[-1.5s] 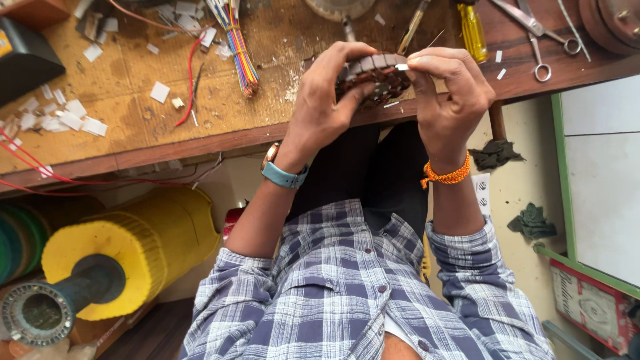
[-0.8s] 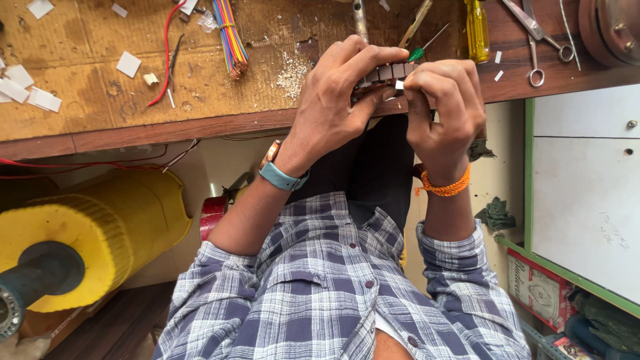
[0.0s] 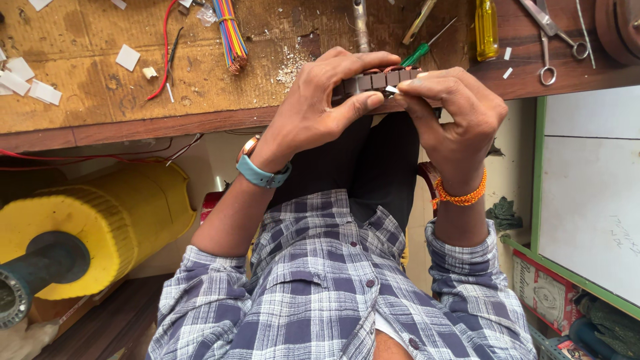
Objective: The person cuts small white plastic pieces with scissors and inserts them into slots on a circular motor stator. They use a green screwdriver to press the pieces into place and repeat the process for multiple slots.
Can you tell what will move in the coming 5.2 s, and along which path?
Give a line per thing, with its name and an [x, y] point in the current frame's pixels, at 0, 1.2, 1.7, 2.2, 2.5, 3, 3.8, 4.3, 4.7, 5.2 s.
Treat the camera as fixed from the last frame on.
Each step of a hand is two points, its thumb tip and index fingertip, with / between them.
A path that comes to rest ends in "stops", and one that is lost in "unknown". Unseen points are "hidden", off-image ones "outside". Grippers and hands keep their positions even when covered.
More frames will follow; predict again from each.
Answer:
circular motor stator: [378, 84] [407, 67] [406, 66] [383, 105] [375, 109] [378, 108] [393, 89] [396, 71] [397, 68] [390, 67]
green screwdriver: [421, 51] [421, 51] [421, 51] [421, 51] [421, 51] [421, 51] [421, 51] [455, 31] [525, 81] [509, 52]
small white plastic strip: [392, 90] [411, 76] [409, 73] [384, 117] [377, 123] [380, 123] hidden hidden hidden hidden
left hand: [380, 98]/[390, 57] [403, 87]/[407, 47] [404, 85]/[401, 45] [381, 131]/[388, 81] [381, 128]/[363, 81] [385, 122]/[367, 89] [393, 103]/[382, 58] [380, 91]/[390, 45] [392, 85]/[391, 43] [390, 82]/[390, 42]
right hand: [399, 87]/[407, 81] [414, 78]/[414, 75] [414, 74]/[412, 70] [380, 121]/[405, 80] [375, 128]/[392, 90] [377, 122]/[395, 92] [427, 86]/[427, 56] [471, 54]/[466, 35] [453, 82]/[503, 49] [439, 60]/[495, 37]

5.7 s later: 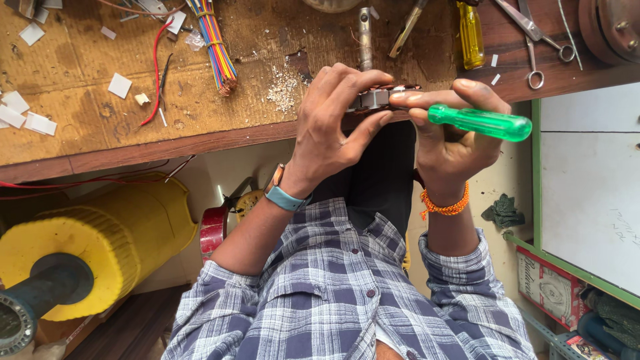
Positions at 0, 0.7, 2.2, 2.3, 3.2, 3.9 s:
circular motor stator: [380, 99] [389, 89] [387, 83] [389, 82] [355, 70] [352, 84]
green screwdriver: [468, 120] [480, 122] [452, 98] [452, 105] [474, 70] [438, 85]
left hand: [387, 117]/[384, 77] [399, 106]/[399, 65] [392, 101]/[388, 66] [390, 101]/[389, 65] [353, 98]/[346, 62] [361, 109]/[353, 69]
right hand: [419, 109]/[462, 85] [424, 100]/[443, 90] [391, 94]/[407, 82] [389, 95]/[406, 82] [415, 85]/[432, 60] [378, 88]/[394, 77]

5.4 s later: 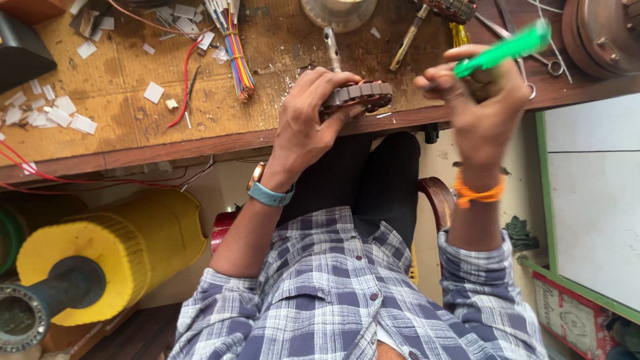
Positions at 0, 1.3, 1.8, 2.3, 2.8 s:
circular motor stator: [357, 98] [355, 78] stops
green screwdriver: [495, 54] [416, 74] stops
white plastic square: [153, 92] [153, 92] [150, 98] [156, 84] [195, 145]
left hand: [359, 105]/[355, 76] [116, 89]/[106, 90] [133, 118]/[122, 97] [155, 97]/[143, 80] [220, 145]/[211, 147]

